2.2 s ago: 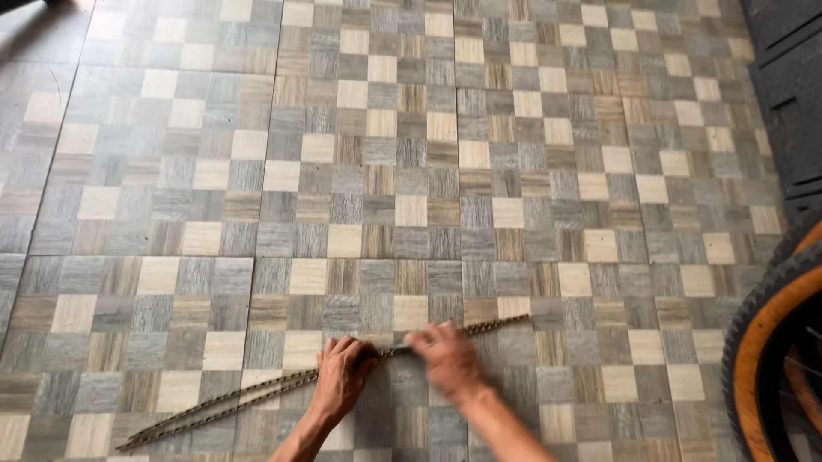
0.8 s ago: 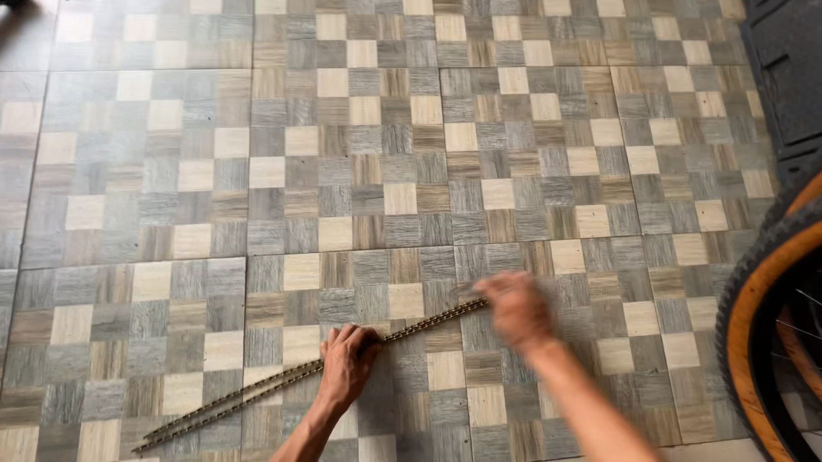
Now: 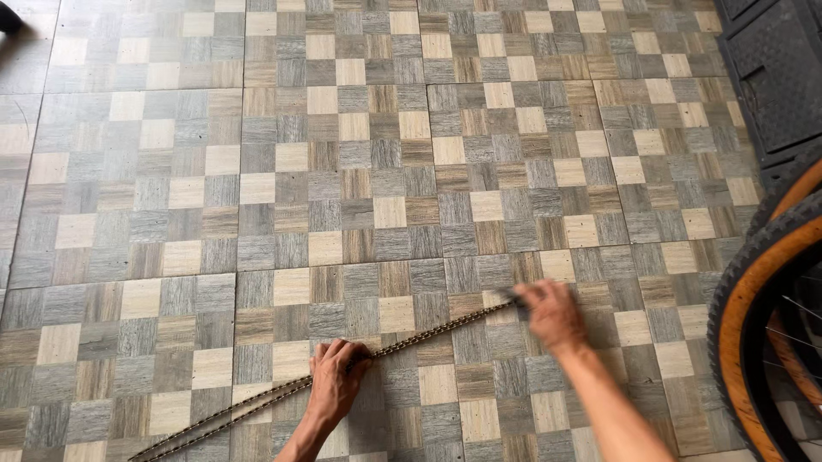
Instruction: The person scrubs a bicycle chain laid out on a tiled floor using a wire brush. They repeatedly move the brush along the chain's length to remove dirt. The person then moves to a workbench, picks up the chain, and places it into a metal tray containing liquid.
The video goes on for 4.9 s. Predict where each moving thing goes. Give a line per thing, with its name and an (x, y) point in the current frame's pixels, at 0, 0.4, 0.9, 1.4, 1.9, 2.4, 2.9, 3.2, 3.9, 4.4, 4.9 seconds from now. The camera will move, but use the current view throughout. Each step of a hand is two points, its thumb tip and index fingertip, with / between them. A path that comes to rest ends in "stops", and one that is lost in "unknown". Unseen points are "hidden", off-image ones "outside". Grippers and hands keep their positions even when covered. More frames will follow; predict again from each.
bicycle chain: (331, 370) (328, 375) (326, 383) (322, 410) (314, 395) (316, 419) (331, 413) (325, 432) (304, 447) stops
wire brush with grey handle: (520, 302) (496, 310) (555, 304) (578, 327) (578, 327) (578, 327) (578, 327) (578, 327) (569, 317) (461, 313) (417, 343)
left hand: (368, 361)/(366, 356) (369, 363)/(370, 355) (366, 370)/(360, 350) (336, 383)/(347, 362) (315, 377)/(320, 368) (312, 394)/(317, 384) outside/(186, 441) outside (299, 364)/(304, 341) (402, 340)/(399, 339) (380, 334)/(388, 355)
right hand: (527, 295)/(513, 288) (509, 311)/(490, 303) (546, 308)/(557, 285) (505, 326)/(516, 322) (499, 338)/(497, 332) (506, 323)/(503, 321) (526, 319)/(518, 311) (521, 319)/(516, 311) (587, 349)/(603, 344) (513, 331)/(507, 327) (449, 360)/(459, 331)

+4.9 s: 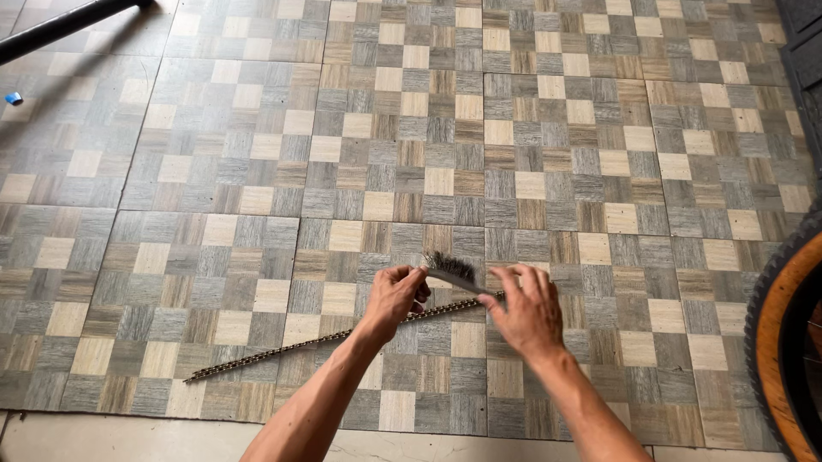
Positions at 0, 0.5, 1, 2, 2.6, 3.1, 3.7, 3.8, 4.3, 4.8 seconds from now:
bicycle chain: (344, 335) (344, 335) (364, 322) (368, 332) (365, 328) (372, 325) (367, 307) (379, 304) (377, 321) (378, 315)
wire brush with grey handle: (456, 275) (431, 273) (404, 318) (547, 292) (527, 284) (491, 293) (562, 265) (516, 287) (578, 263) (560, 274)
left hand: (423, 267)/(427, 288) (408, 274)/(413, 293) (369, 337)/(371, 323) (370, 336)/(370, 336) (376, 341)/(376, 334) (373, 341)/(371, 337) (408, 329)/(399, 295) (433, 325)/(427, 299) (431, 324)/(428, 325) (434, 319)/(430, 319)
right hand: (483, 301)/(494, 278) (448, 277)/(448, 268) (435, 320)/(408, 313) (551, 289)/(534, 288) (536, 286)/(523, 278) (490, 291)/(481, 298) (566, 269)/(559, 263) (522, 286)/(507, 284) (574, 264)/(565, 260) (561, 272)/(551, 267)

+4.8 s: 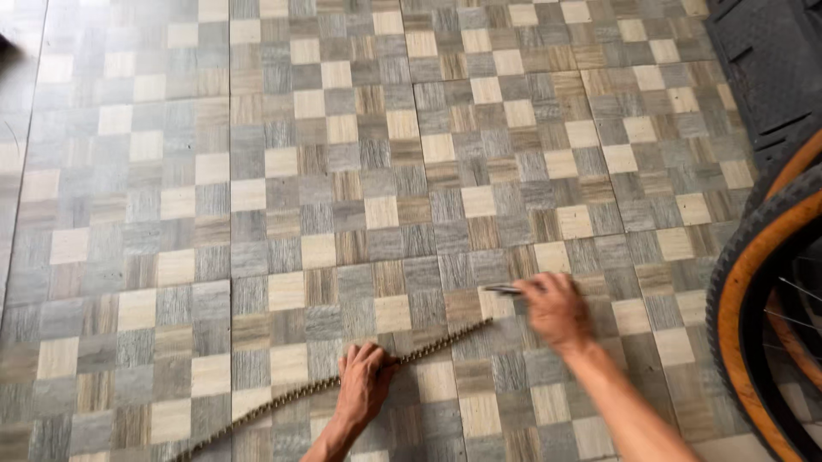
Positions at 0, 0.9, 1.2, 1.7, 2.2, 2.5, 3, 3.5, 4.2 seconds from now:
bicycle chain: (329, 382) (326, 378) (318, 378) (320, 391) (332, 369) (313, 373) (306, 383) (304, 381) (276, 409)
wire brush with grey handle: (516, 291) (547, 284) (569, 272) (576, 269) (576, 269) (576, 269) (574, 269) (539, 287) (424, 332)
left hand: (396, 359)/(392, 358) (394, 358)/(390, 355) (395, 358)/(390, 349) (389, 360)/(386, 352) (346, 367)/(337, 360) (337, 381)/(322, 352) (376, 354)/(371, 344) (383, 352)/(373, 336) (399, 324)/(400, 319)
right hand: (518, 289)/(507, 283) (549, 290)/(545, 280) (533, 287)/(536, 267) (487, 312)/(485, 304) (523, 298)/(523, 293) (495, 312)/(488, 295) (605, 281)/(600, 256) (559, 312)/(562, 299) (459, 342)/(451, 328)

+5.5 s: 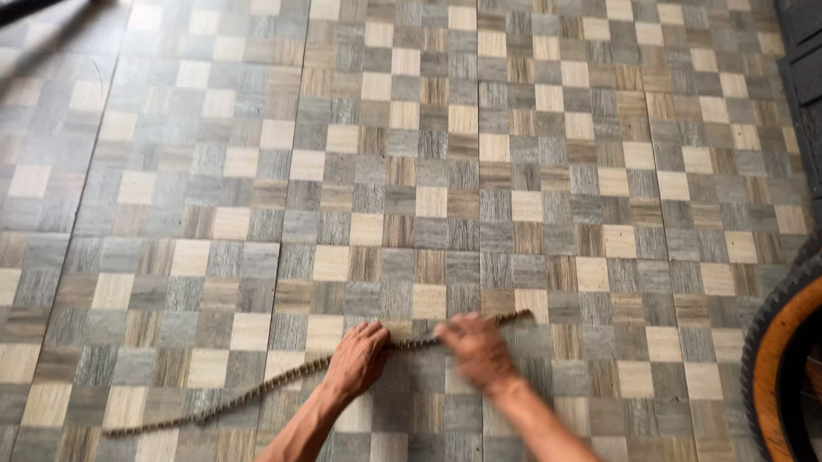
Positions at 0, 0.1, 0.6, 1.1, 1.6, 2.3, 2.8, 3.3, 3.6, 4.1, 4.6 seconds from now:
bicycle chain: (324, 363) (320, 366) (325, 367) (331, 368) (332, 365) (341, 359) hidden hidden hidden hidden hidden
wire brush with grey handle: (455, 334) (455, 333) (459, 328) (496, 318) (475, 314) (736, 256) hidden hidden hidden hidden hidden
left hand: (386, 347)/(382, 346) (385, 346)/(381, 346) (385, 344)/(379, 344) (384, 344)/(381, 344) (387, 342)/(382, 345) (388, 330)/(388, 316) (716, 196)/(725, 106) unknown
right hand: (459, 324)/(453, 332) (463, 325)/(453, 328) (487, 315)/(474, 313) (504, 312)/(487, 308) (485, 308)/(475, 313) (733, 270)/(718, 249) outside unknown

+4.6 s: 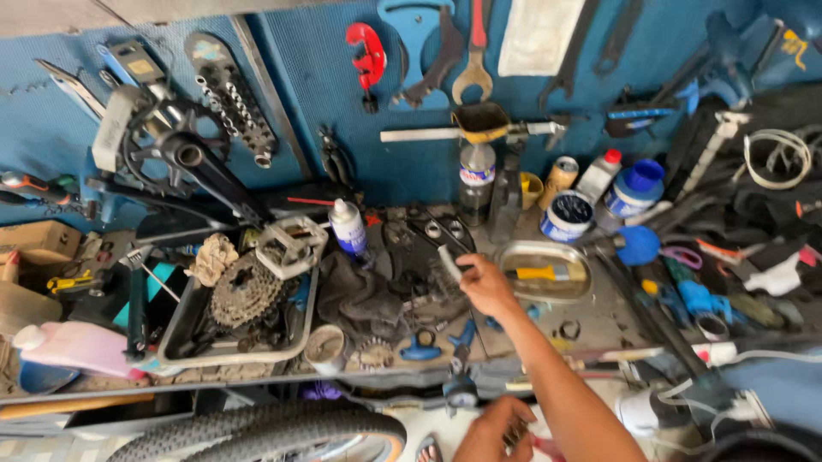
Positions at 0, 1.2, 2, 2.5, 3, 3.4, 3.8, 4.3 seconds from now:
bicycle chain: (514, 434) (511, 303) (515, 268) (523, 267) (531, 265) (530, 272) (517, 316) (518, 313)
wire brush with grey handle: (452, 267) (460, 248) stops
blue T-handle hex wrench: hidden (549, 171) (647, 57) (555, 95) hidden hidden hidden hidden
blue T-handle hex wrench: (462, 341) (462, 341) (462, 341) (462, 341) (462, 341) (490, 273) (507, 233) (582, 49)
left hand: (528, 437)/(525, 423) (531, 295)/(518, 297) (535, 264)/(525, 261) (519, 282)/(509, 280) (550, 262)/(540, 259) (551, 270)/(540, 270) (538, 308)/(526, 306) (538, 301)/(526, 301)
right hand: (463, 284)/(460, 265) (543, 178)/(548, 166) (632, 59)/(641, 51) (548, 105)/(556, 89) (551, 147)/(553, 137) (512, 250)/(495, 245) (519, 225)/(509, 213) (578, 68)/(586, 49)

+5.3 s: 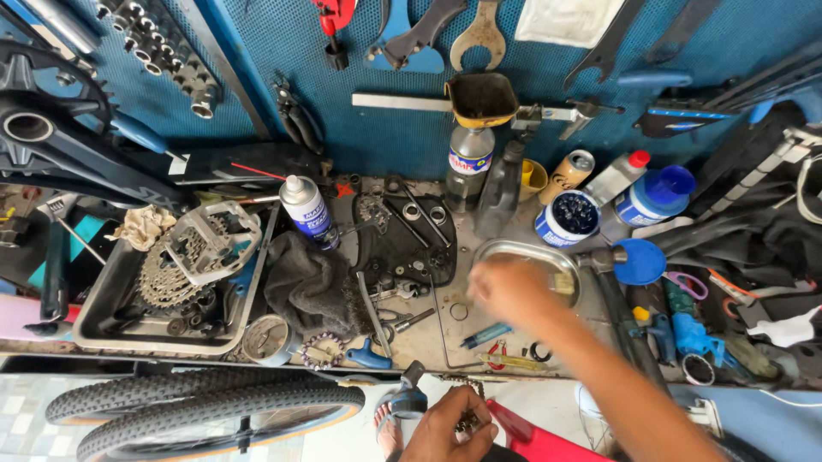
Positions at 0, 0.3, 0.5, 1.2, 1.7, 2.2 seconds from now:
bicycle chain: (469, 417) (464, 420) (464, 419) (436, 431) (434, 419) (447, 406)
thin metal L-shaped hex key: (442, 329) (445, 315) (451, 313) (667, 99) hidden hidden
left hand: (490, 429)/(477, 419) (488, 428)/(476, 419) (491, 427)/(478, 416) (460, 424)/(446, 421) (461, 410)/(445, 408) (471, 406)/(454, 403)
right hand: (480, 288)/(484, 285) (440, 343)/(459, 339) (450, 330)/(465, 328) (643, 131)/(649, 122) (646, 85)/(654, 76) (638, 92)/(646, 83)

